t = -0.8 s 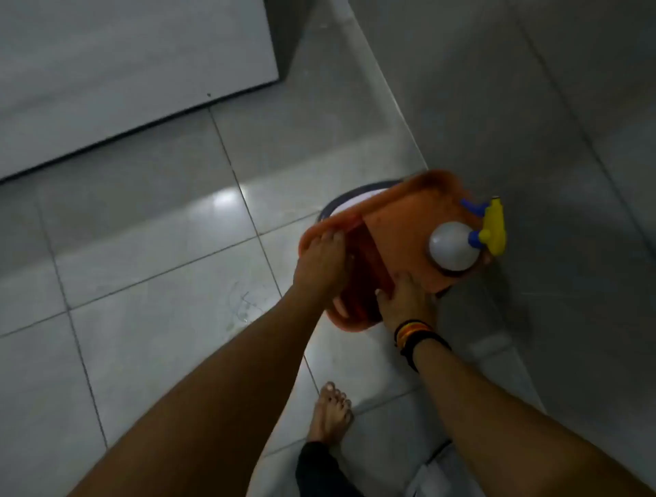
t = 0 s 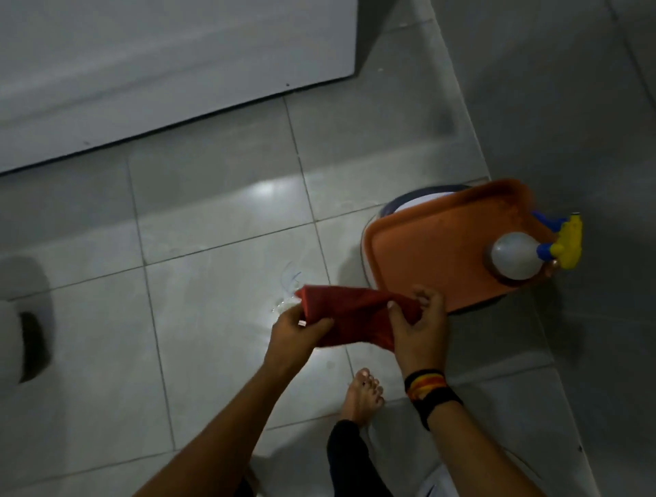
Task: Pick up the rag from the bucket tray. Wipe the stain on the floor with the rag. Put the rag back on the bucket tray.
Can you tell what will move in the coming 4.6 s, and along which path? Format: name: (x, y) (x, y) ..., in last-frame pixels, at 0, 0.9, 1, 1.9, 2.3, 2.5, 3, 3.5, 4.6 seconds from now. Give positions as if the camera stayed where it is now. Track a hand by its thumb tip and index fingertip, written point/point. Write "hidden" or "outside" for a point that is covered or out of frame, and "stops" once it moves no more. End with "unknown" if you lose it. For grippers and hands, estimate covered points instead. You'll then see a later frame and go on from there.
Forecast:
red rag: (357, 315) (335, 342) (330, 337) (323, 336) (280, 305) (320, 313) (298, 342) (289, 356) (412, 276)
left hand: (332, 322)/(325, 314) (284, 354)/(245, 321) (283, 350)/(245, 314) (278, 342)/(241, 299) (277, 341)/(241, 299) (278, 342)/(241, 300) (275, 343)/(240, 299) (277, 369)/(257, 330) (388, 246)/(386, 220)
right hand: (391, 304)/(412, 288) (320, 330)/(346, 322) (311, 328)/(334, 317) (310, 336)/(316, 315) (269, 311)/(267, 290) (308, 311)/(314, 291) (288, 342)/(291, 322) (291, 339)/(290, 335) (424, 313)/(425, 305)

